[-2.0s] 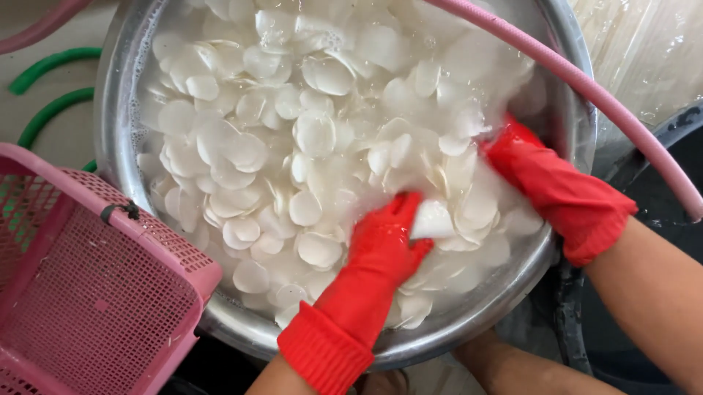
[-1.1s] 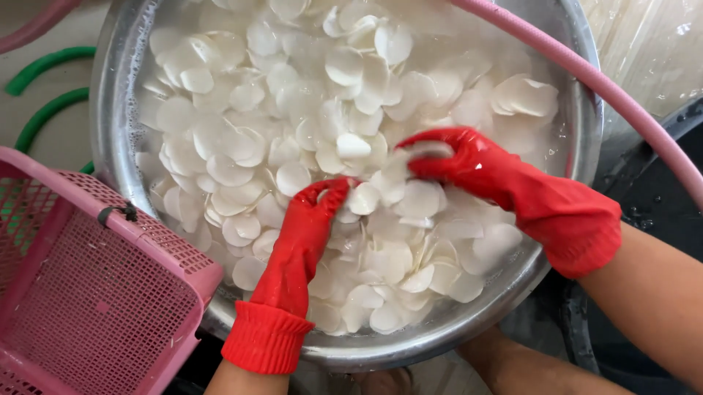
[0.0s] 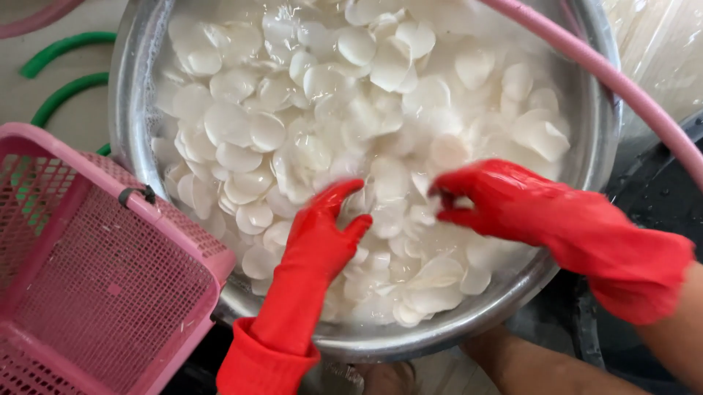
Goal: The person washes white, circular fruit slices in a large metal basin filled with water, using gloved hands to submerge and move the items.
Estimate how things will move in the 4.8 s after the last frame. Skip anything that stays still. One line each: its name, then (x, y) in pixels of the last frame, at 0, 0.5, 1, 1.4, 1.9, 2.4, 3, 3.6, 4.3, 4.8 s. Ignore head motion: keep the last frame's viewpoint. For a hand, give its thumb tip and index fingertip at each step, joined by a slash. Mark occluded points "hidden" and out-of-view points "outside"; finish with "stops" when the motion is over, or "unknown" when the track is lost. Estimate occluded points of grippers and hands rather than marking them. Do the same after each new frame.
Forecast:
white round fruit slices: (360, 159) (363, 157) (358, 155) (369, 147) (359, 153) (360, 153) stops
left hand: (370, 221)/(362, 183) (383, 248)/(381, 227) (343, 184)/(328, 173) (380, 181)/(360, 135) (318, 194)/(315, 162) (410, 206)/(371, 200) (374, 201)/(366, 183) (386, 238)/(372, 205) (367, 190)/(338, 175) (363, 168)/(340, 150)
right hand: (434, 218)/(445, 209) (409, 239)/(403, 238) (430, 166)/(434, 135) (436, 121)/(464, 55) (474, 112)/(483, 70) (450, 173)/(433, 157) (415, 170)/(409, 146) (436, 225)/(432, 189) (401, 216)/(408, 179) (414, 154)/(407, 148)

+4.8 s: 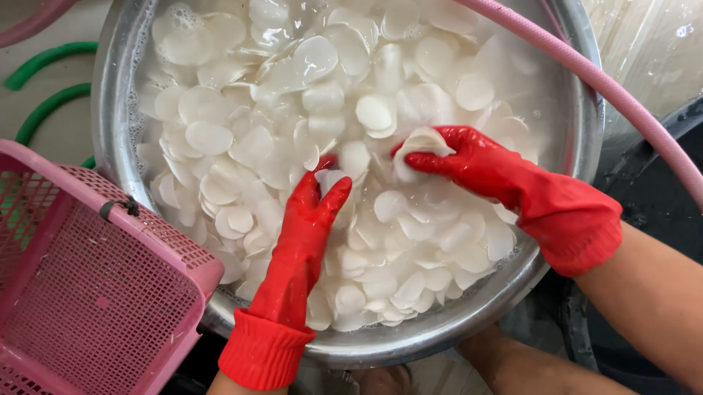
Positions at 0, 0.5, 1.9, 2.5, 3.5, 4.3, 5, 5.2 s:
left hand: (350, 174)/(328, 156) (375, 194)/(362, 169) (394, 206)/(378, 168) (317, 180)/(274, 152) (360, 196)/(347, 181) (360, 149)/(340, 141) (317, 156)/(310, 161) (332, 159)/(284, 130)
right hand: (400, 159)/(394, 152) (401, 135)/(404, 134) (436, 166)/(430, 135) (469, 139)/(474, 106) (420, 179)/(411, 156) (368, 130)/(373, 122) (448, 114)/(459, 100) (461, 190)/(454, 179)

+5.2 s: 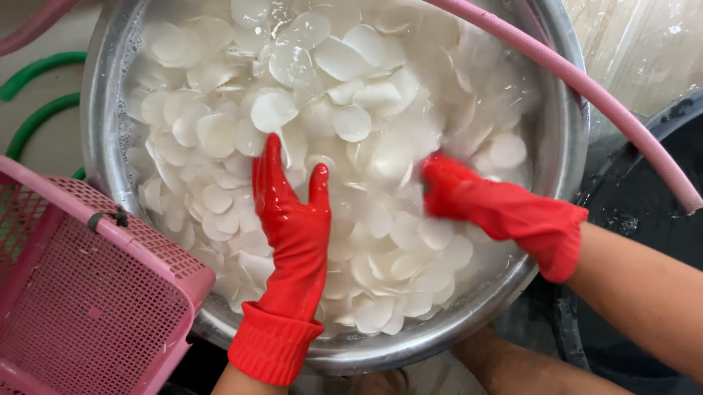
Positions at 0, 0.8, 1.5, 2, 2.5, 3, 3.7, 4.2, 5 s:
left hand: (319, 165)/(271, 137) (381, 221)/(362, 218) (353, 198)/(344, 185) (382, 248)/(367, 206) (350, 187)/(346, 187) (359, 184)/(333, 167) (344, 175)/(319, 144) (357, 203)/(329, 187) (338, 208)/(325, 185)
right hand: (451, 192)/(445, 182) (426, 152)/(438, 139) (415, 186)/(414, 152) (451, 230)/(456, 186) (403, 201)/(393, 184) (416, 170)/(416, 156) (411, 128)/(413, 78) (396, 205)/(389, 182) (413, 162)/(417, 129)

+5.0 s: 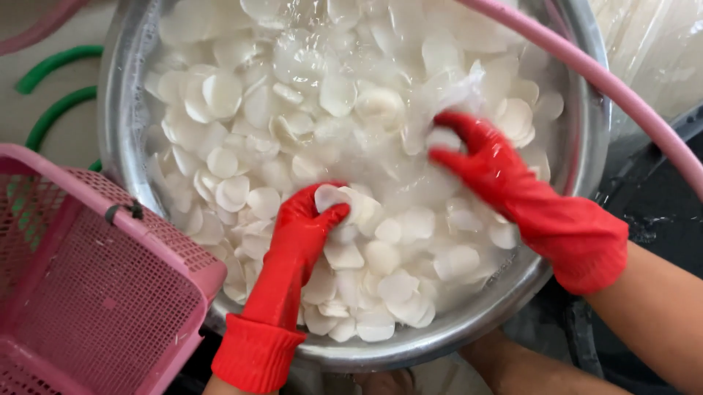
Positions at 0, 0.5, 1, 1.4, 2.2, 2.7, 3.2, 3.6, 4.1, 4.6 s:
white round fruit slices: (351, 165) (351, 158) (353, 162) (354, 161) (350, 160) (349, 167) (356, 160) (376, 155) (347, 158) (347, 151)
left hand: (350, 205)/(336, 181) (339, 181)/(313, 145) (385, 187)/(356, 184) (387, 182)/(355, 167) (370, 234)/(351, 222) (340, 181)/(328, 186) (353, 193)/(337, 163) (373, 188)/(365, 151) (359, 221)/(354, 208) (378, 196)/(368, 159)
right hand: (427, 159)/(431, 125) (449, 82)/(459, 25) (418, 201)/(407, 172) (439, 177)/(450, 133) (478, 142)/(489, 105) (417, 153)/(411, 141) (418, 188)/(428, 158) (466, 101)/(479, 54) (440, 198)/(424, 172) (450, 160)/(455, 114)

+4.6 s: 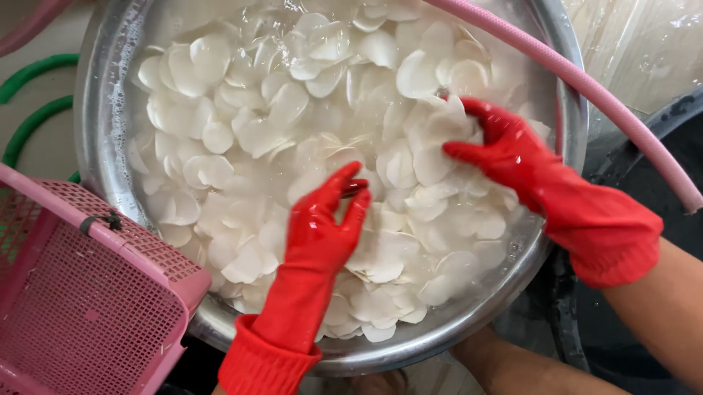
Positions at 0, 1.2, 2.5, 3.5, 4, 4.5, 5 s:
white round fruit slices: (332, 156) (335, 170) (332, 158) (344, 159) (336, 164) (350, 174) (343, 161)
left hand: (364, 200)/(353, 163) (384, 227)/(361, 197) (356, 224)/(353, 199) (368, 218)/(363, 192) (277, 160)/(238, 138) (329, 216)/(319, 180) (319, 213)/(308, 190)
right hand: (434, 163)/(438, 116) (400, 206)/(400, 178) (356, 172)/(355, 148) (439, 167)/(418, 136) (293, 59)/(277, 5) (330, 151)/(325, 142) (343, 228)/(339, 216)

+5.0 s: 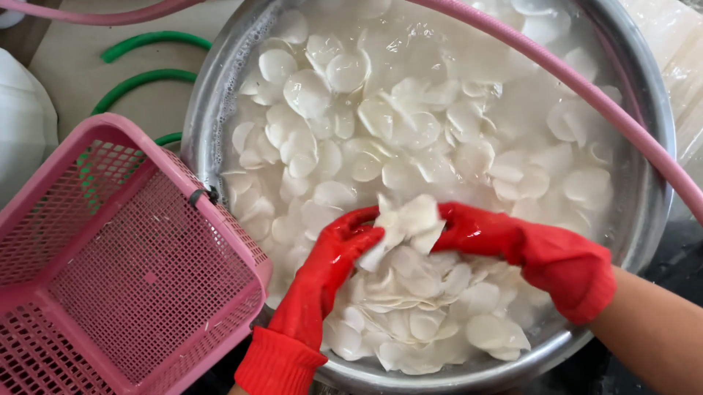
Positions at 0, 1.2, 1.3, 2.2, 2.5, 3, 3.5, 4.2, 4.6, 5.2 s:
left hand: (385, 231)/(372, 206) (425, 234)/(401, 195) (410, 226)/(400, 202) (440, 257)/(400, 219) (435, 271)/(403, 224) (422, 299)/(409, 263) (412, 303)/(410, 269) (370, 220)/(355, 192) (394, 252)/(394, 220) (366, 245)/(349, 213)
right hand: (408, 251)/(401, 238) (430, 199)/(437, 173) (425, 208)/(428, 192) (436, 250)/(440, 224) (445, 243)/(451, 214) (436, 295)/(433, 259) (423, 316)/(422, 290) (474, 205)/(475, 177) (407, 230)/(389, 200) (445, 224)/(444, 184)

